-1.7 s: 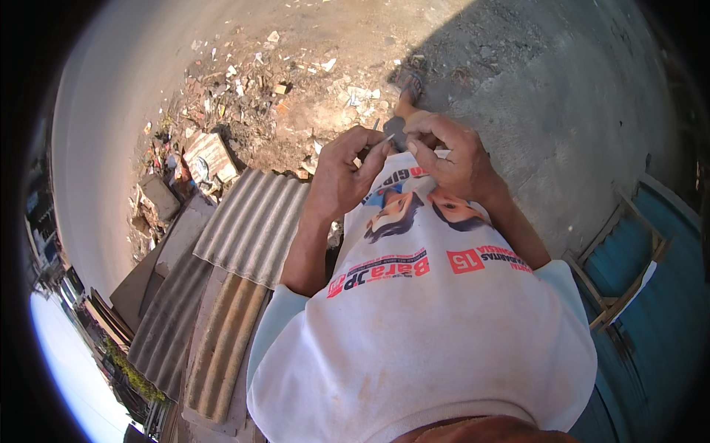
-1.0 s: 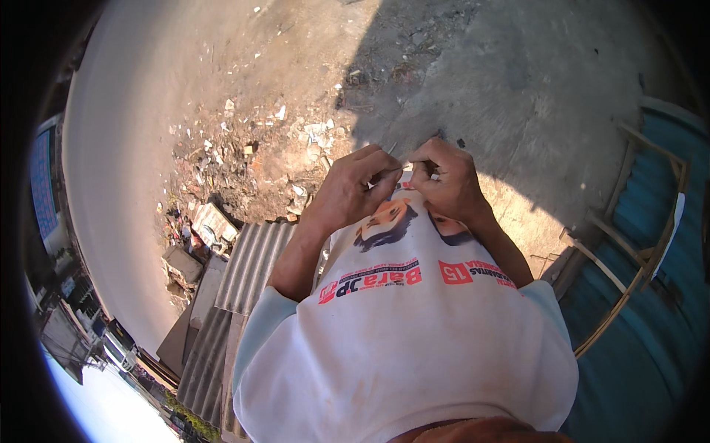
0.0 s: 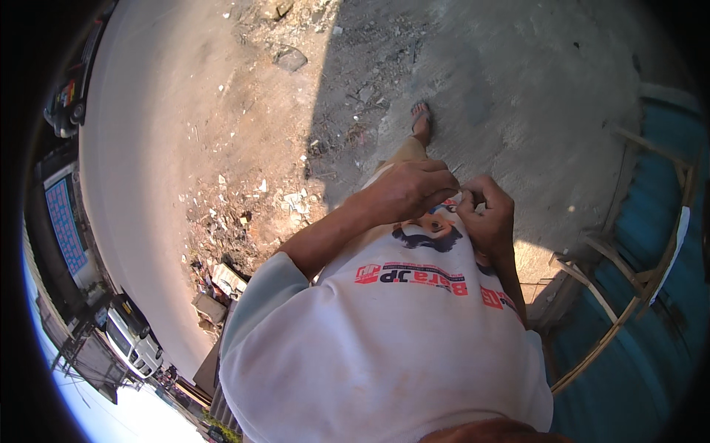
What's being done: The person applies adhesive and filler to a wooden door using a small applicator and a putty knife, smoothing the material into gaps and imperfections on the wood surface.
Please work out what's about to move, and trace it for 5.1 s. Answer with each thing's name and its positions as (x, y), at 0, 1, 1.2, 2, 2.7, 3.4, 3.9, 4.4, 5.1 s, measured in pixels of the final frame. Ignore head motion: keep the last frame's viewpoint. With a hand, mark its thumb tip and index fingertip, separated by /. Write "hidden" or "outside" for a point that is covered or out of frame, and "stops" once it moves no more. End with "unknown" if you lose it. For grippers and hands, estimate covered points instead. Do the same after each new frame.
thin applicator nozzle: (458, 190) (601, 39) (616, 29) hidden hidden hidden hidden hidden hidden
left hand: (448, 199)/(455, 188) (599, 39)/(598, 36) (617, 32)/(614, 30) unknown
right hand: (464, 197)/(467, 192) (604, 48)/(605, 35) (622, 43)/(622, 33) unknown

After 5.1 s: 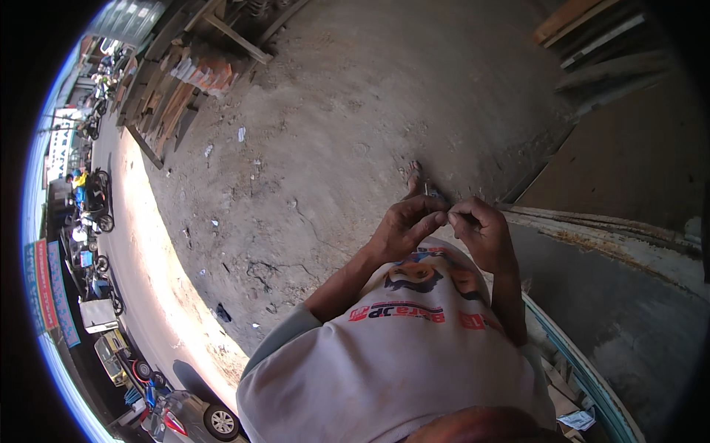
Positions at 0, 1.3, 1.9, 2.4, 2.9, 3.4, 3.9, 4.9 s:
thin applicator nozzle: (446, 213) outside outside outside outside outside outside outside
left hand: (438, 216)/(445, 209) outside outside outside outside outside outside outside
right hand: (455, 214)/(453, 213) outside outside outside outside outside outside outside

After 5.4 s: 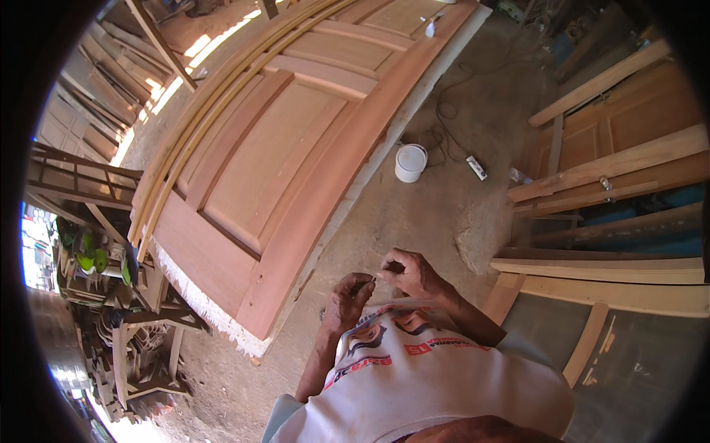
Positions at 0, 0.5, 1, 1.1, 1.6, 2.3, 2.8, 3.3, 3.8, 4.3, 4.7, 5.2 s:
putty knife with wooden handle: (434, 18) (434, 18) (434, 18) (434, 18) (434, 18) (433, 11) (429, 14) (417, 49) (419, 64) (420, 73) (430, 76) (426, 74)
thin applicator nozzle: (372, 280) (420, 211) (442, 117) (437, 112) (429, 98) (404, 83) (421, 102) (411, 107) (408, 105) stops
small grey tube cap: (379, 275) hidden hidden hidden (433, 26) stops
left hand: (371, 286)/(371, 281) (422, 216)/(420, 215) (444, 116)/(444, 118) (438, 112)/(439, 113) (429, 96)/(428, 101) (406, 82)/(402, 86) (416, 105)/(412, 105) (412, 105)/(411, 111) stops
right hand: (382, 273)/(386, 267) (448, 201)/(446, 199) (472, 105)/(472, 107) (469, 87)/(469, 90) (429, 29)/(428, 21) (423, 15)/(425, 15) (444, 3)/outside (415, 58)/(413, 59) (413, 80)/(407, 80) (415, 87)/(407, 86) stops

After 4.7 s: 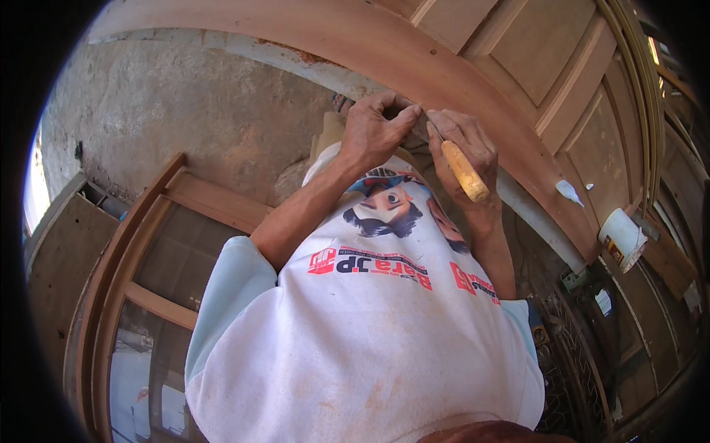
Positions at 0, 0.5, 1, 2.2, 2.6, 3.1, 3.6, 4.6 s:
putty knife with wooden handle: (456, 161) (459, 153) (470, 119) (483, 90) stops
small white glue bottle: (567, 192) (567, 192) (567, 192) (567, 192) (567, 192) (562, 178) stops
thin applicator nozzle: (422, 110) (421, 110) (412, 119) (530, 199) (569, 210) (581, 206) (577, 188) (571, 189)
left hand: (417, 109)/(414, 113) (417, 109)/(412, 113) (402, 118)/(407, 114) (522, 202)/(527, 196) (553, 197)/(570, 172) (555, 180)/(568, 172) (557, 183)/(568, 173) (548, 182)/(565, 175)
right hand: (432, 137)/(433, 114) (432, 132)/(432, 112) (434, 115)/(440, 110) (523, 206)/(536, 204) (563, 215)/(565, 208) (580, 209)/(580, 202) (580, 193)/(579, 185) (569, 192)/(575, 190)

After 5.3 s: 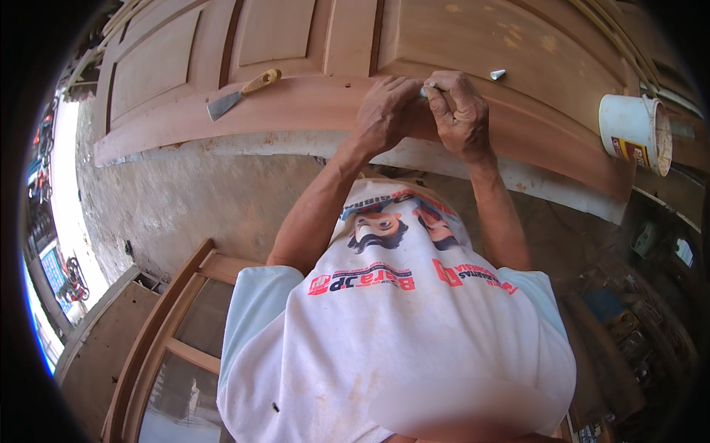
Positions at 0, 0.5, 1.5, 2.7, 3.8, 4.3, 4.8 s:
small white glue bottle: (423, 92) (440, 106) (418, 71) (410, 68) stops
thin applicator nozzle: (426, 87) (429, 87) (383, 56) (375, 59) stops
left hand: (418, 110)/(424, 90) (443, 114)/(441, 92) (174, 82)/(174, 83) stops
right hand: (427, 90)/(434, 85) (437, 119)/(438, 101) (420, 70)/(414, 70) (405, 67)/(407, 69) stops

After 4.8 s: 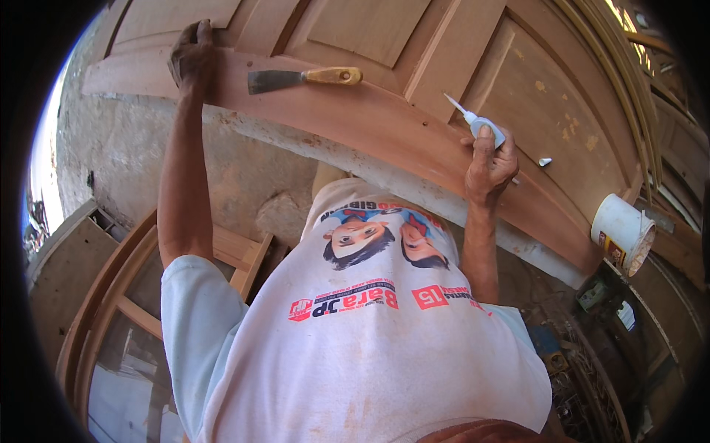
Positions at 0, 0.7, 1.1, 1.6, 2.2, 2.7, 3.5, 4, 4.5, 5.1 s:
small white glue bottle: (484, 130) (490, 121) (489, 119) (489, 118) (516, 109) (519, 113) (485, 121) (486, 119) (314, 128) (269, 141)
thin applicator nozzle: (455, 103) (456, 98) (456, 98) (456, 97) (498, 66) (520, 69) (455, 98) (454, 94) (289, 104) (261, 109)
left hand: (206, 23)/(201, 24) (203, 20)/(200, 24) (202, 20)/(201, 23) (202, 20)/(201, 24) (206, 22)/(202, 20) (207, 21)/(201, 21) (201, 19)/(200, 23) (197, 20)/(200, 22) (296, 130)/(297, 104) (258, 131)/(266, 121)
right hand: (485, 129)/(480, 127) (485, 117)/(486, 117) (483, 113)/(486, 116) (484, 113)/(487, 113) (529, 122)/(512, 105) (528, 125)/(514, 107) (483, 121)/(484, 123) (488, 122)/(482, 121) (325, 140)/(322, 126) (336, 83)/(331, 58)

